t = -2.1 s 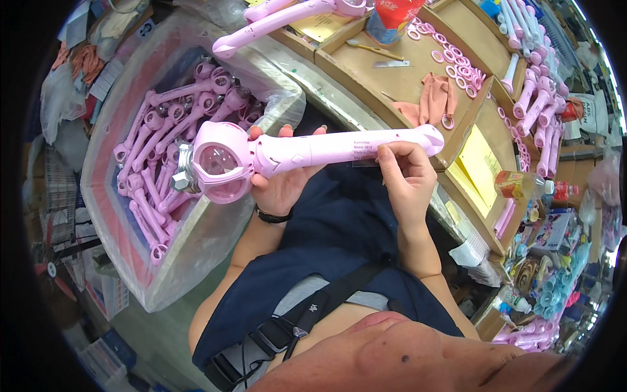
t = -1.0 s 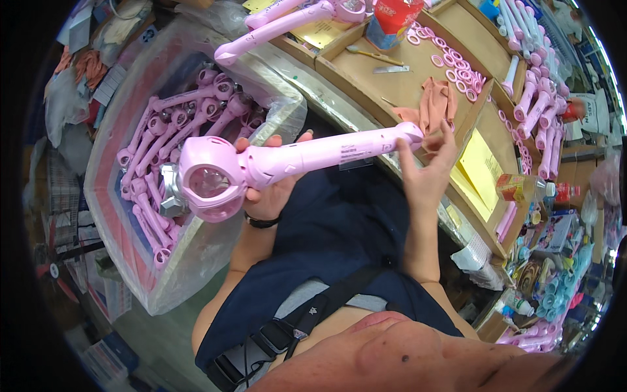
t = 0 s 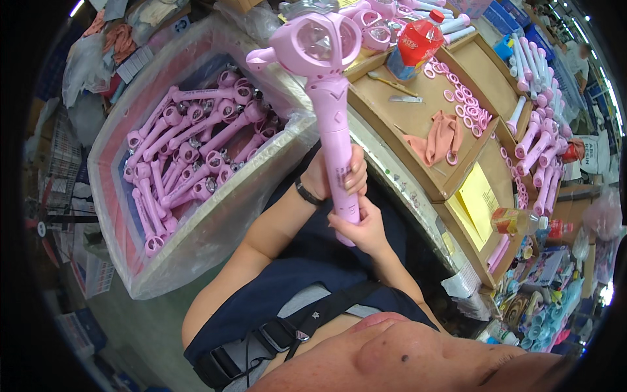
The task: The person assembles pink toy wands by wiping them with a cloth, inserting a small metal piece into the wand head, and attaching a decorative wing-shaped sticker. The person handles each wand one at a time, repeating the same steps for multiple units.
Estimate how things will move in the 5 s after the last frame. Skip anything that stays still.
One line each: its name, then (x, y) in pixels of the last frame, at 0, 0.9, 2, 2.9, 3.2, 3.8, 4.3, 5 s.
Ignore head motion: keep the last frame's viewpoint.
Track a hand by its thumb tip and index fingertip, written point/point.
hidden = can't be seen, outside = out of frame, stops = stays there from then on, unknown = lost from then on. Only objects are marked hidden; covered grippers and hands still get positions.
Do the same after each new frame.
pink toy wand with silver crown: (331, 122) (348, 158) (342, 150) (577, 189) (561, 179) (556, 186) stops
pink toy wand with silver crown: (233, 128) (233, 128) (233, 128) (233, 128) (233, 128) (233, 128) (242, 131) (198, 140)
left hand: (331, 130)/(350, 168) (323, 123)/(294, 97) (323, 117)/(296, 95) (342, 177)/(346, 168) (316, 174)/(319, 166) (200, 149)/(197, 156) (219, 152)/(214, 146) (188, 190)/(181, 186)
right hand: (330, 219)/(333, 198) (341, 228)/(344, 211) (355, 218)/(367, 195) (562, 205)/(564, 201) (548, 189)/(554, 195) (568, 194)/(570, 196) (578, 284)/(581, 284) (408, 151)/(404, 143)

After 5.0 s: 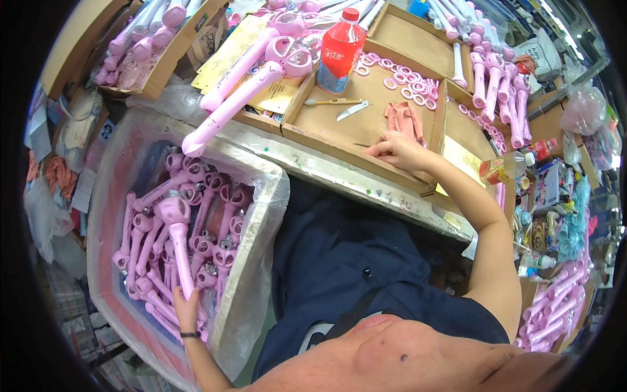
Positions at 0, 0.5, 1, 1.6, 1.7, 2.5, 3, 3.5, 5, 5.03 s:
pink toy wand with silver crown: (178, 240) (354, 174) (368, 171) (380, 139) (383, 142) (308, 154) (273, 208) (324, 218) (334, 226) (337, 226)
salmon-colored wiping cloth: (404, 123) (437, 101) (395, 150) (354, 177) (352, 198) (347, 247) (366, 271) (328, 209) (386, 209) (393, 212)
left hand: (195, 289)/(187, 288) (353, 262)/(341, 224) (387, 231)/(369, 197) (374, 222)/(363, 199) (373, 227)/(366, 204) (310, 204)/(295, 163) (216, 205)/(254, 162) (349, 219)/(328, 190) (331, 210)/(365, 219) (331, 209)/(367, 223)
right hand: (376, 160)/(368, 153) (473, 85)/(466, 81) (406, 151)/(412, 131) (370, 172)/(365, 161) (375, 179)/(369, 161) (346, 239)/(349, 211) (358, 244)/(340, 257) (349, 184)/(359, 148) (411, 176)/(374, 147) (412, 180)/(376, 149)

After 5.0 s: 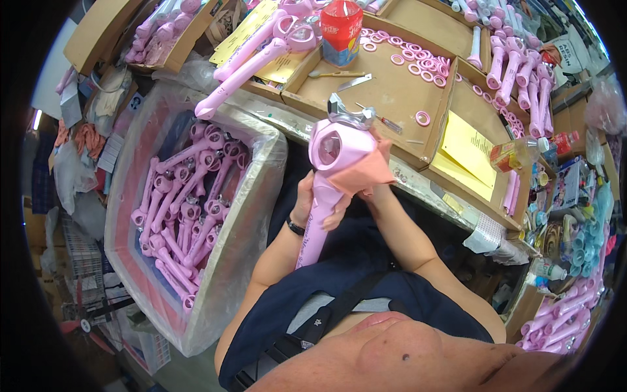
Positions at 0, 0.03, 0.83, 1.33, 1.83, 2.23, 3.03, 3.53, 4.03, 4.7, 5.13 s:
pink toy wand with silver crown: (326, 191) (329, 191) (318, 189) (289, 176) (366, 157) (360, 158) (359, 161) (360, 160) (359, 159) (354, 153) (363, 152)
salmon-colored wiping cloth: (364, 171) (371, 174) (376, 169) (412, 111) stops
small knife with yellowish handle: (451, 201) (451, 201) (451, 201) (451, 201) (451, 201) (457, 210) (368, 196) (377, 185) (389, 182) (420, 190) (443, 196)
left hand: (314, 168)/(349, 183) (313, 168)/(350, 187) (308, 180)/(327, 160) (262, 171)/(295, 155) (338, 163)/(372, 173) (342, 169)/(371, 176) (336, 165)/(375, 175) (338, 166)/(375, 176) (336, 165)/(375, 176) (328, 162)/(366, 172) (346, 177)/(359, 189)
right hand: (392, 140)/(360, 111) (394, 144)/(361, 112) (368, 133)/(356, 130) (449, 129)/(452, 118) (454, 214)/(460, 202) (455, 214)/(457, 206) (377, 201)/(379, 198) (385, 196)/(389, 193) (391, 191)/(393, 188) (406, 214)/(410, 194) (361, 170)/(364, 155)

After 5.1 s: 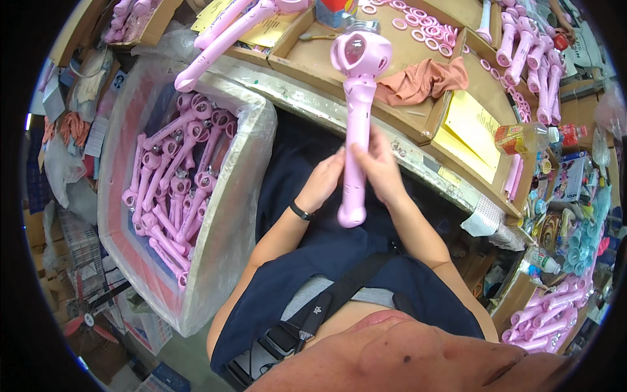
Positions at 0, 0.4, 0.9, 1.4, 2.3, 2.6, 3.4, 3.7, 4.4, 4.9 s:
pink toy wand with silver crown: (359, 122) (344, 138) (314, 134) (323, 140) (304, 142) (296, 145) (318, 142) (318, 145) (249, 148) (256, 156)
thin screwdriver with red handle: (364, 75) (364, 75) (364, 75) (364, 75) (364, 75) (369, 77) (360, 76) (359, 70) (343, 145) (295, 162)
left hand: (340, 149)/(354, 162) (338, 143)/(335, 117) (330, 129)/(324, 116) (334, 141)/(340, 135) (278, 115)/(328, 115) (270, 121)/(322, 120) (334, 139)/(303, 108) (333, 146)/(306, 114) (193, 155)/(249, 107) (210, 169)/(253, 117)
right hand: (357, 142)/(360, 125) (354, 183)/(334, 167) (350, 99)/(369, 59) (349, 96)/(358, 47) (431, 107)/(434, 102) (378, 74)/(384, 72) (339, 100)/(358, 65) (329, 101)/(342, 65) (352, 154)/(348, 132) (319, 176)/(311, 160)

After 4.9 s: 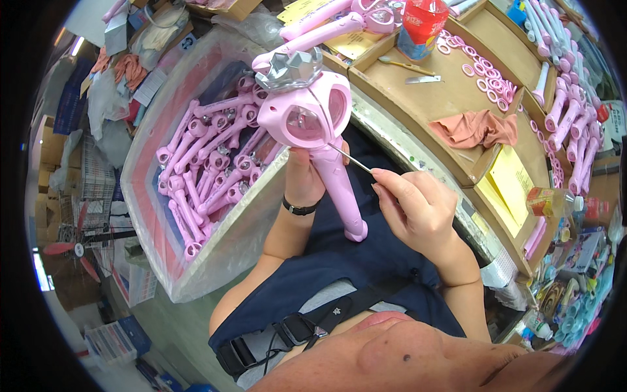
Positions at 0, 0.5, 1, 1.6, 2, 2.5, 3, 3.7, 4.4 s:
pink toy wand with silver crown: (324, 154) (326, 153) (337, 159) (343, 162) (314, 153) (311, 160) (309, 152) (294, 178) (405, 181)
thin screwdriver with red handle: (366, 170) (379, 170) (395, 166) (398, 176) (388, 185) (384, 186) (375, 172) (355, 221) (432, 222)
left hand: (279, 152)/(329, 118) (313, 165)/(329, 133) (347, 172)/(326, 130) (352, 174)/(330, 129) (290, 146)/(329, 137) (319, 166)/(322, 143) (262, 141)/(319, 118) (250, 190)/(249, 131) (392, 175)/(414, 179)
right hand: (381, 188)/(382, 171) (393, 188)/(391, 175) (408, 167)/(397, 170) (412, 175)/(400, 188) (406, 195)/(397, 200) (400, 195)/(392, 200) (388, 186)/(390, 171) (367, 233)/(367, 216) (428, 232)/(433, 221)

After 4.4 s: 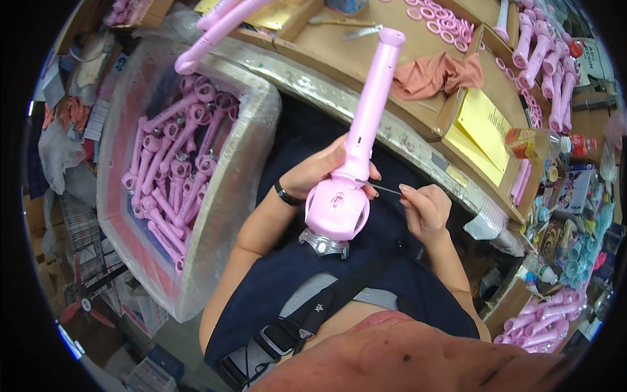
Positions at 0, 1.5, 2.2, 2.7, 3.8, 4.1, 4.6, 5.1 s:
pink toy wand with silver crown: (359, 149) (354, 155) (351, 151) (356, 157) (297, 149) (301, 145) (316, 142) (323, 140)
thin screwdriver with red handle: (396, 192) (397, 207) (396, 202) (401, 207) (376, 201) (377, 207) (379, 203) (380, 195)
left hand: (339, 147)/(371, 144) (344, 186)/(362, 139) (346, 179)/(362, 140) (347, 198)/(365, 142) (272, 176)/(332, 138) (278, 172)/(339, 137) (295, 168)/(352, 139) (312, 164)/(356, 138)
right hand: (399, 198)/(401, 187) (396, 217)/(403, 204) (400, 210)/(406, 201) (399, 216)/(408, 202) (388, 213)/(393, 199) (390, 217)/(395, 203) (391, 214)/(396, 202) (386, 206)/(394, 193)

